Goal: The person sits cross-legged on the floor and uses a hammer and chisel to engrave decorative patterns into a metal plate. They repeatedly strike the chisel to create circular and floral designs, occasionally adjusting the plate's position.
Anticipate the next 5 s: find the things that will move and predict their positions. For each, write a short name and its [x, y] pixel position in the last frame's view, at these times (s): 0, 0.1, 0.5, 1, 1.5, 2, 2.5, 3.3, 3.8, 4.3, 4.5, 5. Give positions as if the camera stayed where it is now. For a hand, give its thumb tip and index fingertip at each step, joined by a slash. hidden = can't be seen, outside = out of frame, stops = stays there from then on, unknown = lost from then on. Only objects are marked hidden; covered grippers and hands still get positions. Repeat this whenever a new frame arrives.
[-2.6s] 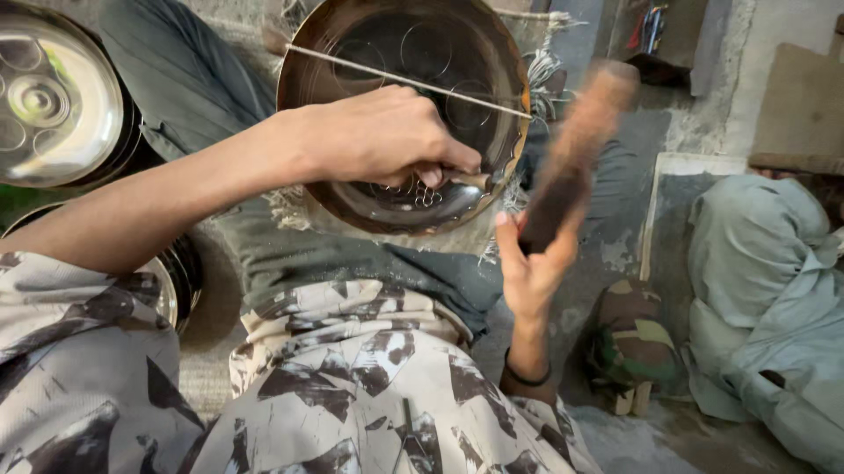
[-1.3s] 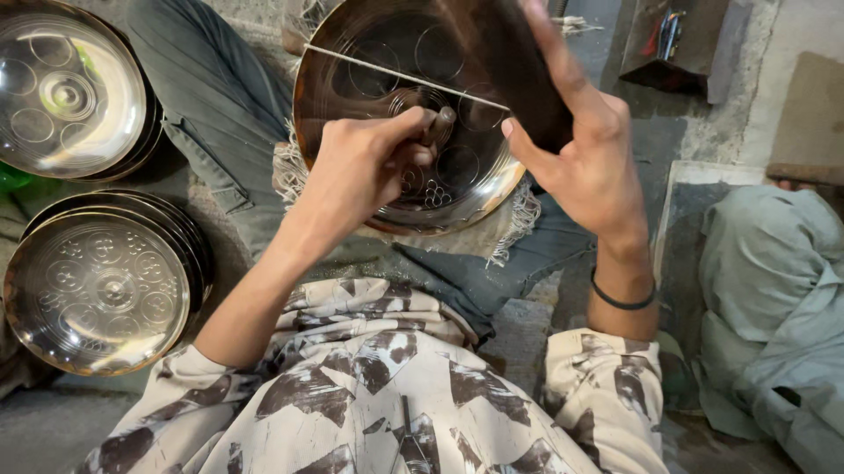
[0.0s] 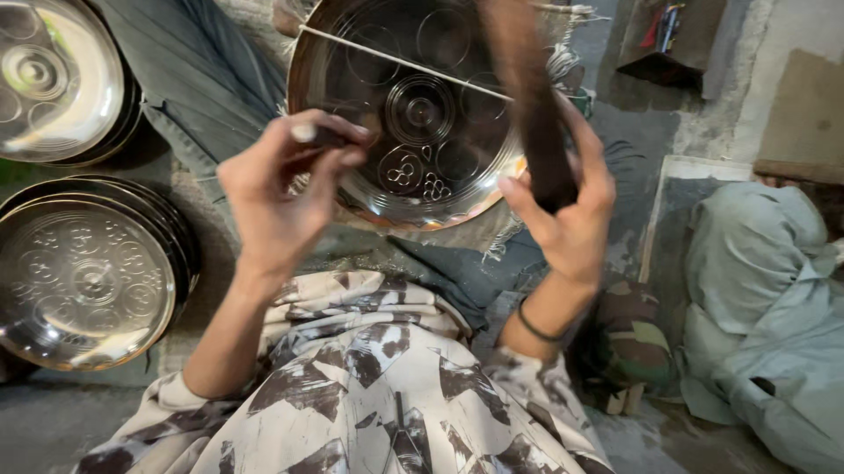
wooden mallet stick: [530, 92] [575, 108] [629, 142] [659, 140] [571, 157] [465, 157] [466, 76] [544, 113] [448, 117] [435, 117] [494, 109] [562, 171]
small metal chisel: [314, 137] [290, 135] [390, 138] [420, 141] [426, 170] [410, 154] [364, 113] [403, 137] [401, 134] [394, 135] [404, 134] [420, 167]
left hand: [344, 146]/[347, 121] [329, 140]/[323, 112] [370, 158]/[398, 127] [386, 163]/[421, 134] [395, 177]/[424, 162] [362, 166]/[399, 151] [348, 142]/[351, 119] [356, 172]/[392, 133] [356, 168]/[403, 116] [355, 167]/[392, 122] [359, 171]/[392, 133] [369, 184]/[431, 158]
right hand: [499, 182]/[554, 114] [513, 197]/[582, 141] [543, 220]/[625, 182] [524, 211]/[617, 178] [475, 231]/[552, 190] [479, 226]/[513, 168] [472, 122]/[450, 33] [495, 185]/[590, 118] [469, 159]/[503, 73] [469, 165]/[479, 102] [467, 186]/[503, 102] [469, 250]/[541, 201]

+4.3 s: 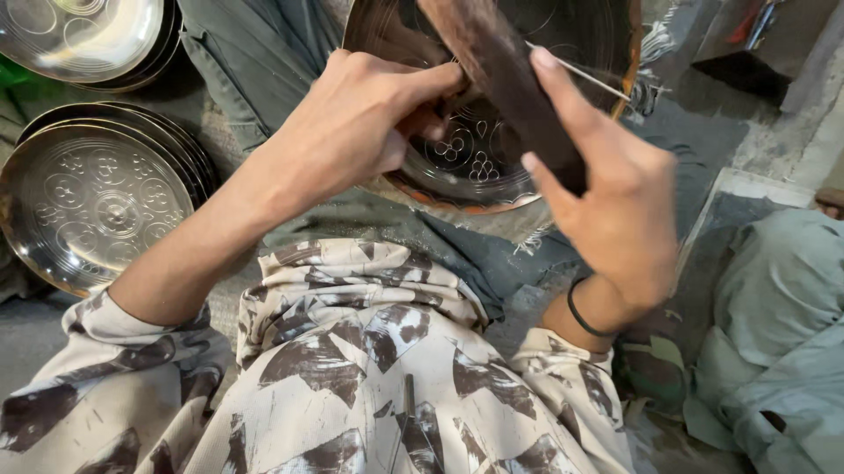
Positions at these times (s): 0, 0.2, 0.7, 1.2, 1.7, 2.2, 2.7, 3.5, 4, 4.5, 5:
wooden mallet stick: [508, 82] [580, 81] [640, 165] [513, 189] [567, 187] [527, 167] [530, 83] [461, 56] [587, 46] [445, 62] [514, 91]
small metal chisel: [455, 97] [467, 98] [476, 139] [470, 158] [480, 138] [476, 136] [455, 78] [391, 79] [381, 67] [402, 89] [437, 85]
left hand: [405, 129]/[457, 82] [408, 133]/[454, 95] [416, 150]/[491, 130] [423, 155]/[454, 144] [413, 125]/[460, 125] [445, 137]/[494, 126] [400, 112]/[456, 72] [392, 102]/[385, 73] [398, 95]/[382, 65] [399, 102]/[404, 71] [396, 122]/[451, 68]
right hand: [533, 143]/[569, 69] [527, 167]/[595, 74] [513, 238]/[611, 195] [483, 246]/[541, 222] [492, 245]/[582, 222] [505, 227]/[586, 185] [559, 159]/[596, 107] [546, 126]/[526, 35] [566, 94]/outside [548, 123]/[504, 29] [543, 160]/[572, 77]

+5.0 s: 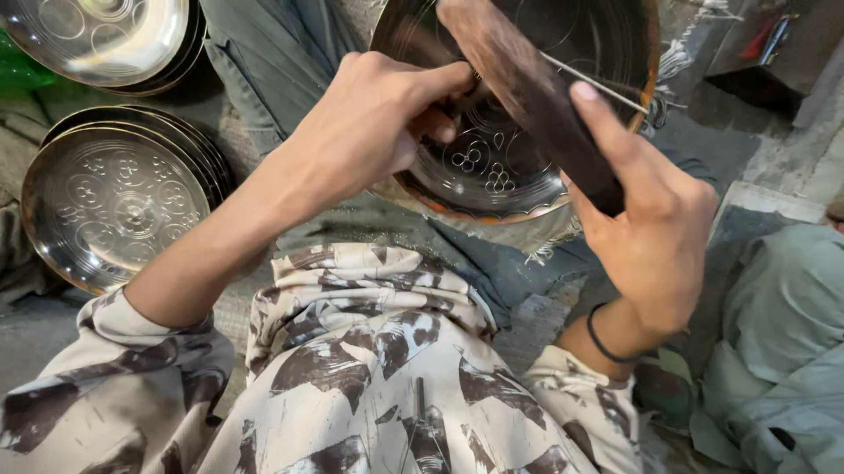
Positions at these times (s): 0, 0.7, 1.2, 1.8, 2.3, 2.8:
wooden mallet stick: [534, 103] [732, 161] [652, 203] [542, 151] [534, 64] [585, 50]
small metal chisel: [458, 95] [485, 126] [501, 166] [493, 134] [475, 87] [420, 83]
left hand: [415, 130]/[472, 79] [431, 140]/[485, 123] [473, 168]/[502, 157] [433, 130]/[512, 113] [422, 119]/[460, 82] [433, 105]/[426, 64]
right hand: [561, 172]/[595, 91] [584, 246]/[711, 219] [536, 259]/[636, 244] [528, 233]/[590, 185] [565, 163]/[610, 76] [541, 131]/[629, 41]

